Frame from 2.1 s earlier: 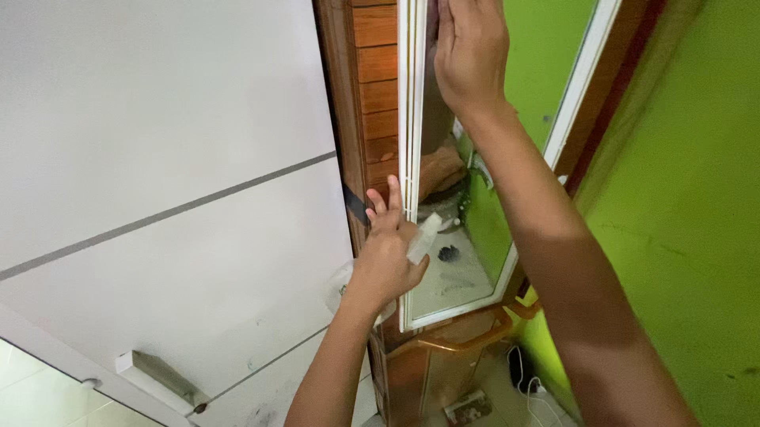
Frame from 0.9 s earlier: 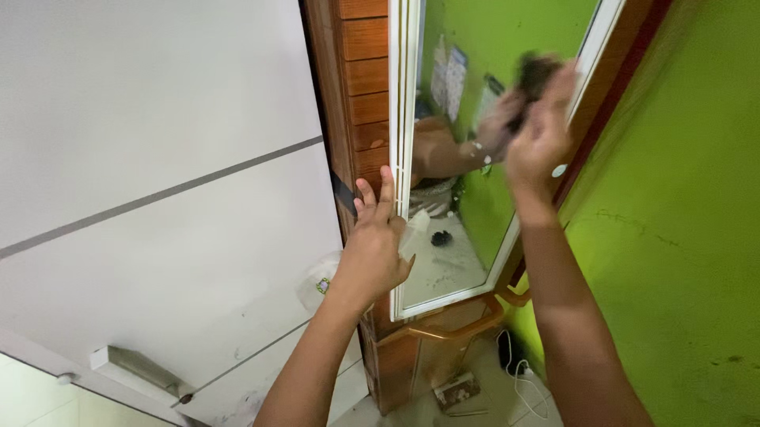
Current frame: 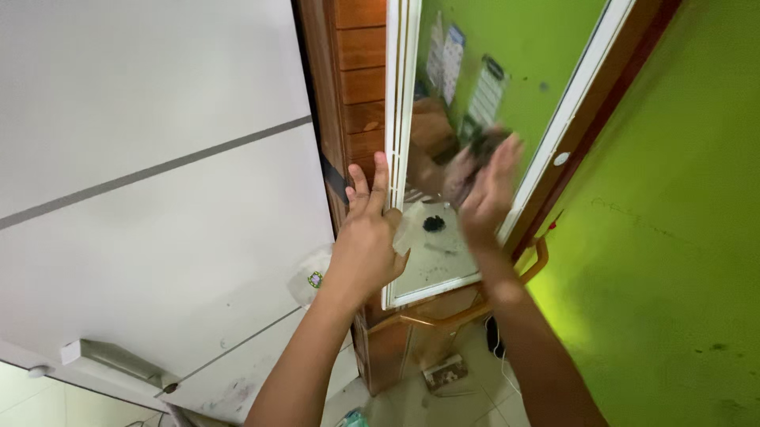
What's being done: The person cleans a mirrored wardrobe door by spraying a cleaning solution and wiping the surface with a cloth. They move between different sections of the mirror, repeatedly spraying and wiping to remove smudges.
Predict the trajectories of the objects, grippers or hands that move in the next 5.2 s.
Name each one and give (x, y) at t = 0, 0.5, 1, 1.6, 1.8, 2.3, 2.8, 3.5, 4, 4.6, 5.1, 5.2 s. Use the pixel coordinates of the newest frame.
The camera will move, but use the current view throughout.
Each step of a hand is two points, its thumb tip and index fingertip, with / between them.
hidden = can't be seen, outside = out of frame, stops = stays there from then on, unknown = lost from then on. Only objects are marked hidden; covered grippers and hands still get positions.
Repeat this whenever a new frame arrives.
clear plastic spray bottle: (356, 253) (357, 254) (356, 256) (380, 281) (375, 321) (362, 333) (361, 349) (372, 347) (378, 347) (371, 350) (356, 361) (357, 361)
dark brown cleaning cloth: (487, 154) (545, 93) (509, 157) (458, 155) (477, 83) (448, 157) (422, 263) (431, 256) (492, 213) (464, 218) (454, 270) (414, 291)
left hand: (402, 248)/(392, 230) (387, 245)/(388, 234) (387, 246)/(389, 229) (391, 279)/(395, 250) (386, 317)/(394, 281) (369, 327)/(371, 302) (370, 350)/(371, 322) (378, 348)/(381, 322) (384, 347)/(388, 325) (378, 352)/(382, 327) (361, 359)/(364, 343) (361, 361)/(365, 342)
right hand: (489, 167)/(503, 142) (543, 111)/(557, 89) (507, 171)/(513, 160) (470, 175)/(465, 171) (470, 110)/(470, 94) (446, 177)/(441, 182) (411, 272)/(411, 253) (418, 262)/(422, 266) (491, 226)/(502, 221) (462, 230)/(466, 222) (452, 269)/(462, 266) (415, 290)/(418, 282)

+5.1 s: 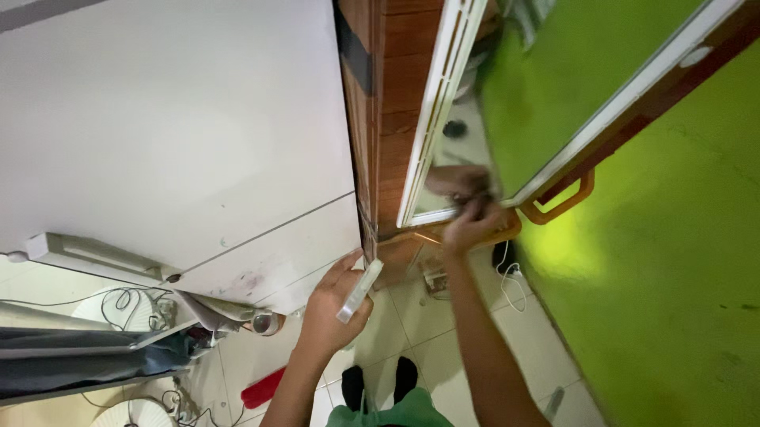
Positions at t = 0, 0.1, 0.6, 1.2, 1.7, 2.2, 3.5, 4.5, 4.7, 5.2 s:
clear plastic spray bottle: (357, 297) (359, 296) (353, 301) (355, 302) (352, 301) (336, 285) (433, 97) (422, 118) (423, 127) (405, 213)
dark brown cleaning cloth: (479, 202) (430, 220) (440, 217) (424, 219) (415, 183) (463, 21) hidden outside outside (521, 209)
left hand: (364, 295)/(368, 278) (363, 296)/(370, 277) (357, 302)/(360, 281) (360, 300)/(364, 282) (357, 299)/(365, 275) (348, 278)/(349, 248) (474, 51)/(447, 33) (445, 73)/(435, 55) (450, 75)/(439, 62) (428, 183)/(417, 169)
right hand: (477, 201)/(489, 199) (430, 219)/(436, 211) (439, 214)/(454, 207) (422, 215)/(428, 214) (409, 185)/(406, 179) (468, 28)/(465, 22) unknown

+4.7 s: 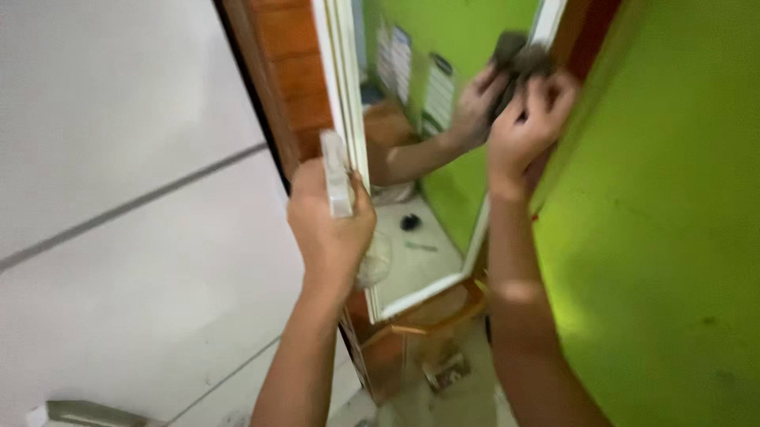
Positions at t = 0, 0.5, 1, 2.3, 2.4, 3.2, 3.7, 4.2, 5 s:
clear plastic spray bottle: (347, 208) (357, 273) (344, 334) (331, 304) (339, 289) (339, 244) (341, 254) (348, 241) (349, 237)
dark brown cleaning cloth: (530, 71) (466, 260) (401, 301) (506, 62) (443, 54) outside (371, 22) outside (452, 80)
left hand: (354, 175)/(345, 170) (368, 248)/(358, 240) (353, 316)/(346, 310) (341, 274)/(331, 270) (350, 261)/(342, 261) (351, 217)/(345, 206) (355, 222)/(352, 221) (355, 220)/(351, 206) (358, 217)/(354, 202)
right hand: (527, 82)/(534, 74) (467, 262)/(473, 255) (410, 299)/(412, 292) (506, 61)/(525, 41) (448, 65)/(456, 39) outside (364, 44)/(361, 5) outside (471, 88)/(464, 84)

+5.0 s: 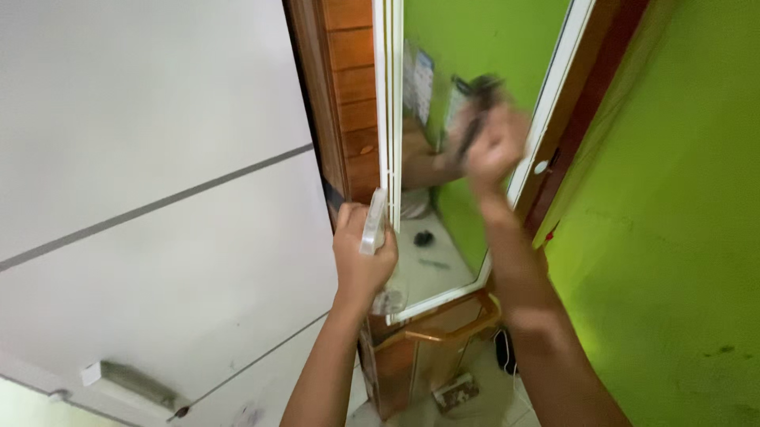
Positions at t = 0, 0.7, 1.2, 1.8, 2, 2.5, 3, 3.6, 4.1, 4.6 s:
clear plastic spray bottle: (376, 243) (359, 294) (361, 332) (360, 348) (366, 352) (302, 402) outside outside outside outside
dark brown cleaning cloth: (481, 104) (492, 160) (492, 187) (483, 225) (417, 272) (465, 279) (171, 378) (63, 245) (89, 266) (153, 317)
left hand: (386, 225)/(384, 210) (368, 268)/(362, 257) (368, 306)/(362, 297) (367, 327)/(359, 316) (375, 331)/(370, 321) (308, 372)/(300, 369) outside outside outside outside
right hand: (499, 112)/(492, 109) (494, 167)/(497, 159) (478, 191)/(478, 185) (483, 231)/(487, 224) (411, 270)/(415, 257) (470, 269)/(477, 261) (172, 371)/(173, 358) (46, 234)/(52, 219) (78, 254)/(79, 238) (147, 310)/(142, 296)

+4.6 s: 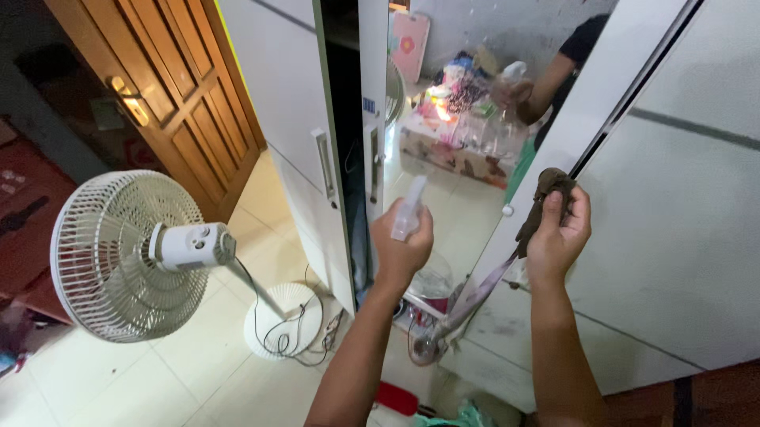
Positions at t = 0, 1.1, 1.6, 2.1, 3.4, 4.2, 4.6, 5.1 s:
clear plastic spray bottle: (412, 231) (382, 333) (383, 353) (375, 346) (514, 95) (492, 120) (483, 120) (476, 124)
dark brown cleaning cloth: (546, 202) (506, 280) (499, 291) (494, 292) hidden hidden outside outside
left hand: (426, 206)/(420, 208) (390, 317)/(386, 317) (389, 337)/(386, 339) (381, 331)/(378, 332) (544, 56)/(524, 44) (515, 90)/(502, 80) (508, 89)/(494, 73) (499, 92)/(486, 84)
right hand: (552, 194)/(555, 182) (512, 273)/(513, 265) (504, 282)/(506, 277) (498, 282)/(500, 275) outside unknown

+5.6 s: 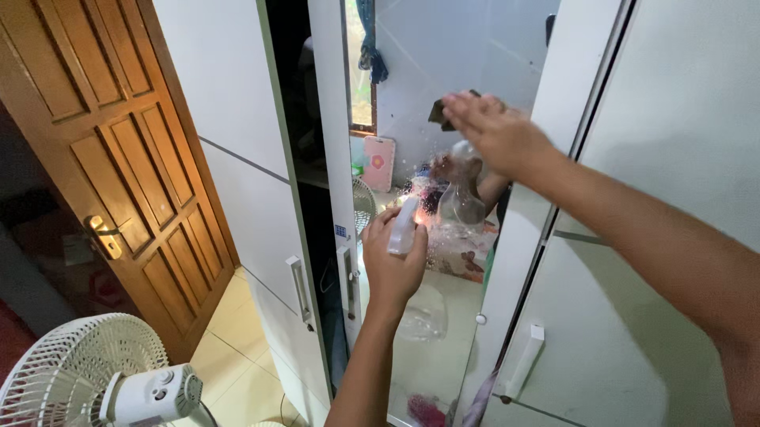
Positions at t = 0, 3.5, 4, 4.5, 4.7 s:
clear plastic spray bottle: (407, 251) (344, 316) (357, 326) (356, 334) (370, 338)
dark brown cleaning cloth: (451, 110) (382, 101) (382, 202) (428, 197) (450, 194)
left hand: (422, 231)/(412, 223) (353, 292)/(343, 282) (369, 301)/(360, 294) (368, 308)/(361, 302) (383, 313)/(375, 309)
right hand: (477, 114)/(460, 89) (405, 145)/(380, 118) (409, 206)/(390, 179) unknown

